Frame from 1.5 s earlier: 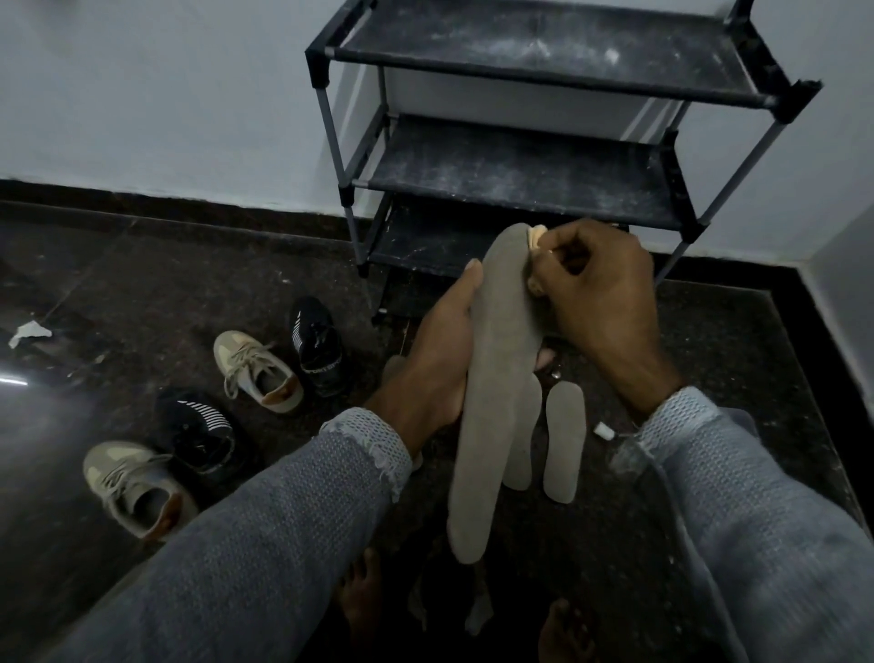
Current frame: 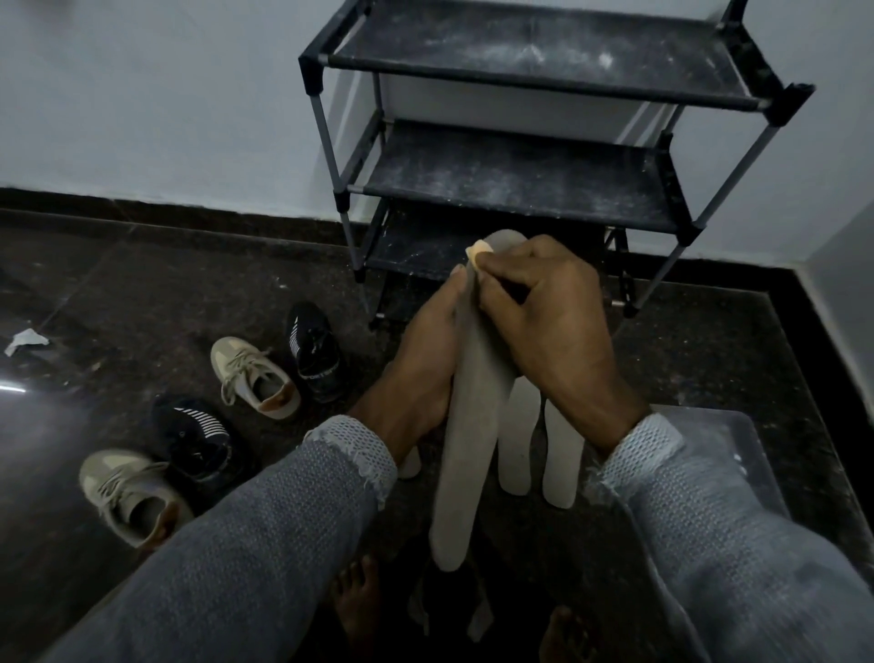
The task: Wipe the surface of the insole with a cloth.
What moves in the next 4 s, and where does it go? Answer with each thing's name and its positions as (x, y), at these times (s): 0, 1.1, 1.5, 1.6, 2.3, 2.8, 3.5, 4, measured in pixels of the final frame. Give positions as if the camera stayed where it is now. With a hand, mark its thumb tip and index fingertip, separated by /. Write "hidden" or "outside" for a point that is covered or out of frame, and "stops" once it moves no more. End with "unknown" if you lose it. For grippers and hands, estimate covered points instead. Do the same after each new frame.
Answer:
grey insole: (474, 396) (477, 396) (470, 386) (481, 387) (454, 372) (446, 373) (439, 349) (432, 342)
small orange cloth: (478, 253) (503, 247) (471, 265) (516, 250) (434, 304) (430, 316) (462, 332) (475, 336)
left hand: (468, 273)/(516, 281) (459, 264)/(512, 287) (441, 257)/(501, 284) (446, 258)/(502, 287) (407, 247)/(472, 279) (398, 239)/(473, 267) (380, 230)/(468, 237) (369, 228)/(462, 232)
right hand: (482, 268)/(476, 260) (508, 256)/(500, 256) (478, 274)/(470, 275) (516, 255)/(507, 257) (437, 317)/(426, 313) (431, 327)/(422, 319) (461, 321)/(454, 301) (472, 327)/(457, 315)

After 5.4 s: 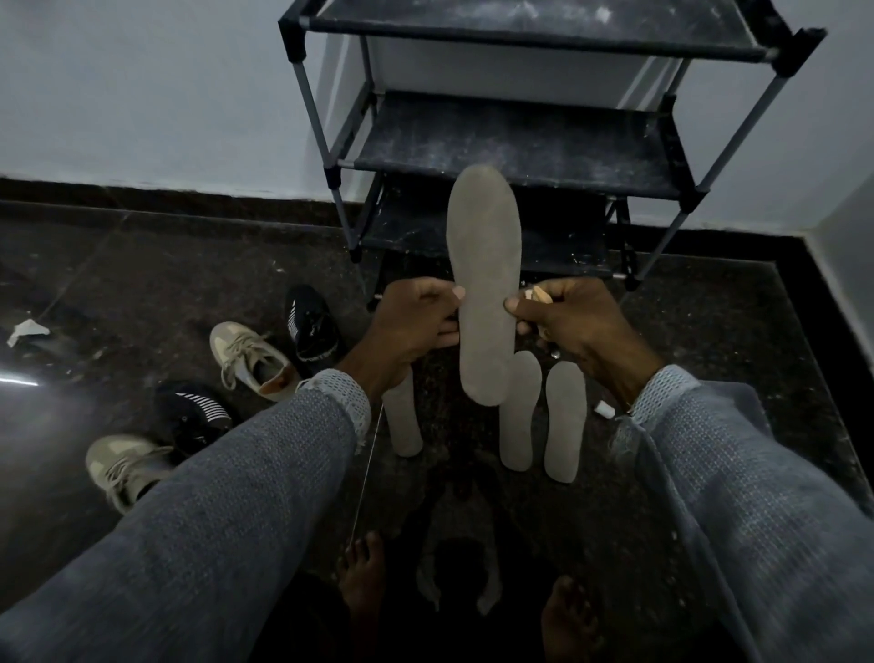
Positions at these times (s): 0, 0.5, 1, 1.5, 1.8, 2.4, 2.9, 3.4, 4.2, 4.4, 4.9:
grey insole: (485, 284) (487, 315) (489, 387) (477, 400) stops
grey insole with chalk loops: (403, 414) (403, 414) (403, 414) (403, 414) (403, 414) (403, 414) (383, 378) (379, 348) (346, 226) (331, 225) (265, 109)
small orange cloth: (538, 297) (527, 325) (518, 395) (501, 404) (502, 404) (460, 398) (430, 426) (431, 388) (483, 289) (481, 296) (451, 260)
left hand: (460, 288)/(468, 294) (468, 332)/(468, 333) (469, 405)/(477, 404) (464, 422)/(468, 415) (468, 421)/(475, 413) (401, 415)/(399, 410) (404, 439)/(394, 441) (396, 417)/(394, 407) (380, 255)/(411, 270) (363, 235)/(432, 259) (340, 190)/(423, 196)
right hand: (509, 299)/(513, 306) (505, 329)/(509, 334) (503, 398)/(504, 405) (495, 405)/(494, 416) (494, 404)/(494, 409) (451, 400)/(450, 406) (417, 427)/(424, 431) (417, 385)/(423, 399) (451, 278)/(452, 279) (447, 280)/(447, 284) (422, 238)/(416, 248)

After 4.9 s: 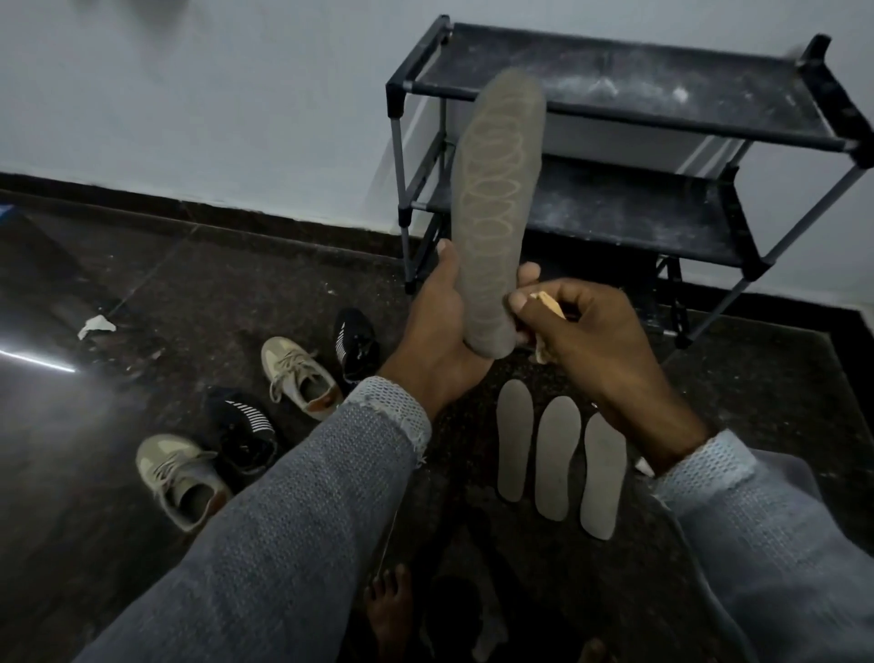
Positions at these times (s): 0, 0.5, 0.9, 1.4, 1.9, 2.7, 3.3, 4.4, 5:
grey insole with chalk loops: (493, 215) (484, 209) (482, 204) (487, 208) (481, 204) (492, 217) (497, 233) (500, 222) (506, 232)
small orange cloth: (545, 317) (523, 310) (515, 314) (488, 318) (500, 311) (485, 318) (479, 320) (517, 284) (500, 290)
left hand: (443, 242)/(515, 253) (446, 237)/(524, 255) (440, 241)/(521, 251) (448, 243)/(542, 268) (442, 234)/(522, 257) (448, 245)/(542, 277) (457, 250)/(526, 274) (464, 255)/(534, 266) (471, 266)/(530, 276)
right hand: (520, 294)/(511, 302) (518, 303)/(512, 276) (516, 319)/(506, 301) (494, 322)/(481, 308) (495, 314)/(485, 292) (487, 329)/(477, 300) (487, 324)/(473, 309) (530, 291)/(519, 279) (510, 297)/(497, 282)

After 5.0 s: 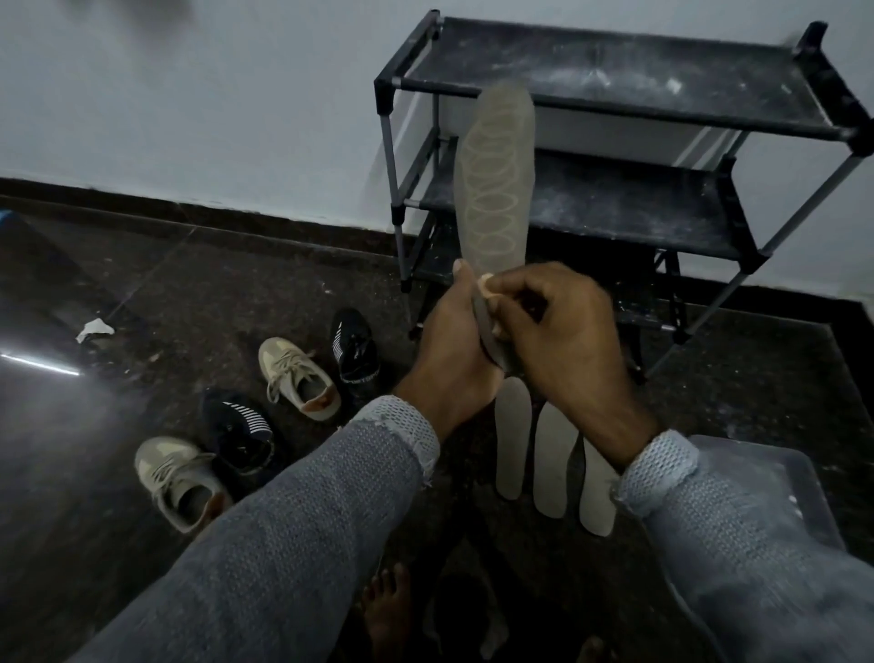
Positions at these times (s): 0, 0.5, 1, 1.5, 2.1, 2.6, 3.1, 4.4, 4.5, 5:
grey insole with chalk loops: (494, 228) (487, 244) (480, 237) (479, 256) (502, 264) (512, 267) (511, 269) (497, 263) (499, 264) (477, 259)
small orange cloth: (488, 287) (478, 296) (495, 284) (475, 297) (513, 273) (518, 263) (521, 265) (495, 275) (494, 280) (477, 317)
left hand: (458, 263)/(519, 273) (457, 274)/(517, 282) (426, 243)/(519, 260) (440, 260)/(512, 276) (465, 268)/(532, 283) (470, 262)/(528, 288) (474, 264)/(531, 293) (448, 253)/(518, 285) (445, 254)/(518, 281) (440, 247)/(525, 273)
right hand: (498, 294)/(485, 279) (486, 297)/(474, 286) (510, 288)/(499, 275) (491, 305)/(477, 293) (522, 273)/(513, 265) (527, 265)/(518, 255) (528, 266)/(519, 256) (504, 280)/(496, 267) (499, 289)/(490, 275) (481, 319)/(471, 308)

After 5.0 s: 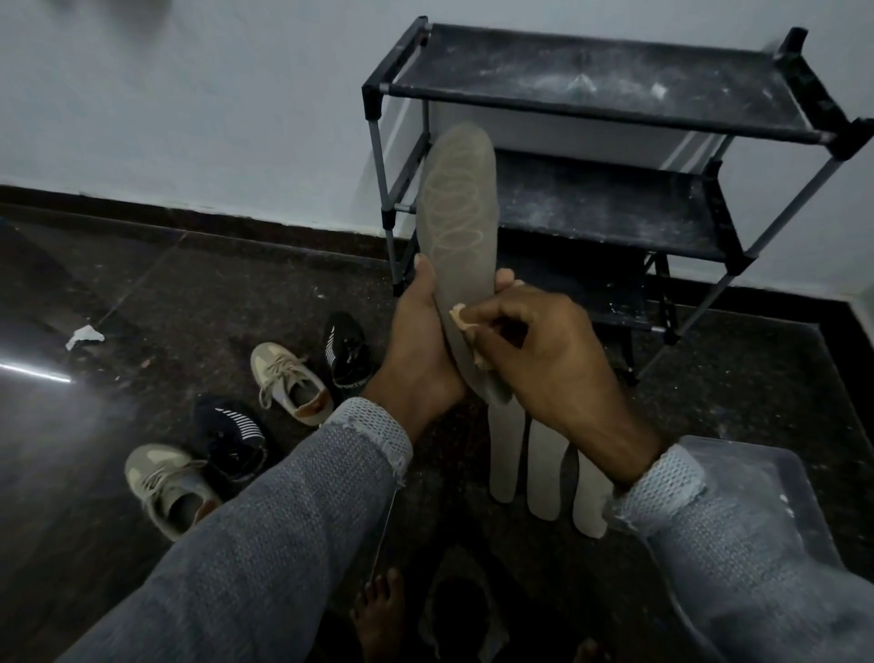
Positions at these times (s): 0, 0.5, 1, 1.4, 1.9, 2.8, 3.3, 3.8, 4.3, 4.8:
grey insole with chalk loops: (463, 264) (454, 267) (437, 260) (426, 258) (450, 269) (471, 281) (476, 280) (487, 282) (461, 294) (473, 312)
small orange cloth: (463, 321) (447, 336) (444, 355) (437, 358) (444, 352) (454, 318) (461, 311) (486, 292) (451, 314) (448, 310)
left hand: (426, 252)/(511, 277) (418, 250)/(507, 282) (398, 244)/(486, 262) (382, 244)/(469, 255) (409, 255)/(502, 291) (436, 273)/(515, 300) (444, 280)/(513, 306) (436, 267)/(511, 281) (405, 249)/(486, 267) (421, 257)/(492, 302)
right hand: (467, 324)/(457, 313) (450, 337)/(441, 329) (446, 356)/(439, 347) (436, 357)/(429, 347) (440, 345)/(432, 337) (457, 318)/(452, 309) (462, 313)/(455, 302) (497, 293)/(487, 281) (457, 319)/(448, 306) (456, 313)/(447, 304)

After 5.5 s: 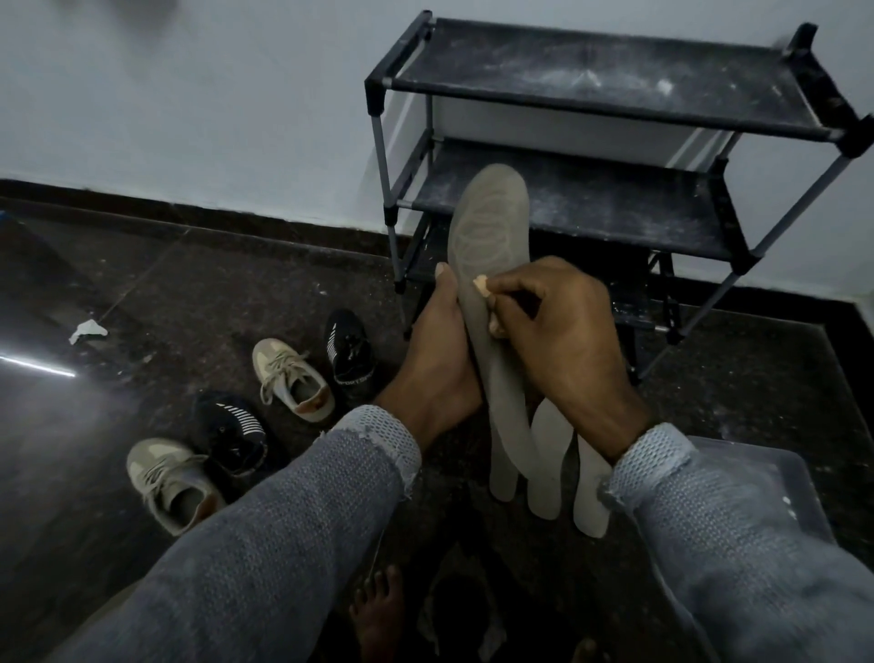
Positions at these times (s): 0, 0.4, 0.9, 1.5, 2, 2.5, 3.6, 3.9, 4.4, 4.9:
grey insole with chalk loops: (492, 321) (475, 324) (480, 329) (489, 335) (491, 341) (494, 342) (497, 345) (484, 356) (491, 365) (497, 368)
small orange cloth: (483, 288) (448, 315) (454, 303) (475, 286) (478, 280) (490, 278) (506, 281) (458, 316) (473, 301) (479, 285)
left hand: (446, 266)/(518, 285) (425, 260)/(505, 300) (430, 262)/(506, 289) (440, 261)/(520, 285) (443, 265)/(514, 283) (446, 261)/(513, 285) (455, 266)/(524, 287) (444, 266)/(515, 300) (454, 275)/(519, 297) (462, 274)/(523, 295)
right hand: (494, 292)/(483, 283) (455, 312)/(445, 305) (464, 303)/(454, 297) (482, 287)/(476, 282) (487, 280)/(479, 275) (495, 281)/(488, 273) (512, 280)/(503, 274) (462, 314)/(456, 308) (479, 299)/(470, 290) (492, 289)/(480, 276)

